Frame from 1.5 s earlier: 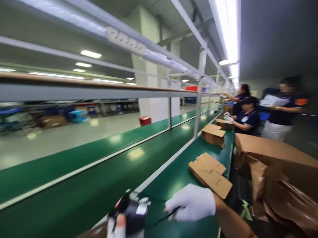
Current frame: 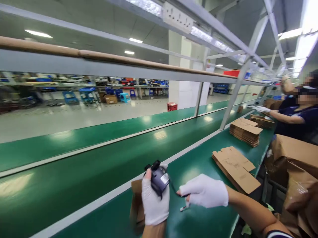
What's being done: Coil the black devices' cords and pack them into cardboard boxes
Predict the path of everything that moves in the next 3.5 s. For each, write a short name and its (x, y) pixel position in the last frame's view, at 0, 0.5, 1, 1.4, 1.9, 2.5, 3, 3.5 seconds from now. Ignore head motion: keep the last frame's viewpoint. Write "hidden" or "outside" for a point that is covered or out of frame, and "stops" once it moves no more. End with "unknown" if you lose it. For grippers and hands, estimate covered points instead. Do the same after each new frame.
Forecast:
black pump with cord: (159, 179) (165, 183) (172, 187) (177, 185) (166, 187) (152, 188) (147, 199) (150, 205)

